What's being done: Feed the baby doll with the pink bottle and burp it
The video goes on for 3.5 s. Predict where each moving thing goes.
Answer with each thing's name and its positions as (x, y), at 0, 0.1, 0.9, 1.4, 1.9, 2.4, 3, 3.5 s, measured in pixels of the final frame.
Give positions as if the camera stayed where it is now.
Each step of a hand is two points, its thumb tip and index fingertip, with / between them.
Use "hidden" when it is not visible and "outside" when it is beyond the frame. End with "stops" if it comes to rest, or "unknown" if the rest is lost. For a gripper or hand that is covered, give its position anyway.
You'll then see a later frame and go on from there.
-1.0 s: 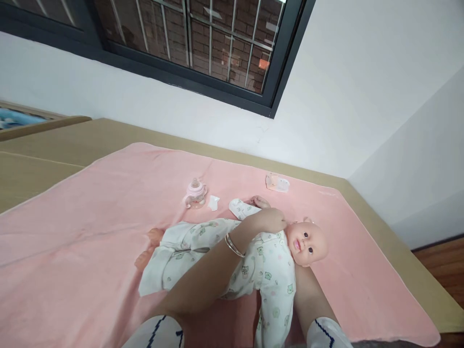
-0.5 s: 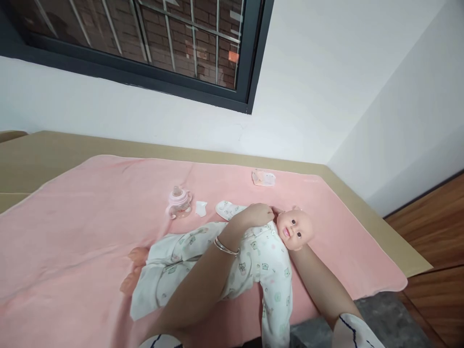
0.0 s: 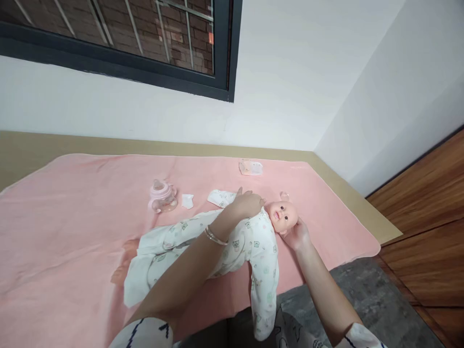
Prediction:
baby doll in white pajamas: (232, 238) (233, 240) (222, 246) stops
pink baby bottle: (162, 197) (162, 197) (162, 197) (161, 203) (176, 201) (263, 189) stops
left hand: (265, 209)/(264, 202) (265, 213)/(263, 206) (239, 240)/(238, 228) (233, 242)/(234, 231) (232, 241)/(233, 230) (231, 239)/(232, 227) (230, 239)/(231, 226) (231, 233)/(229, 223)
right hand: (288, 212)/(277, 208) (295, 214)/(286, 211) (252, 178)/(253, 166) (156, 191)/(154, 182) (173, 195)/(174, 188) (263, 188)/(266, 186) (283, 180)/(288, 179) (287, 186)/(292, 181)

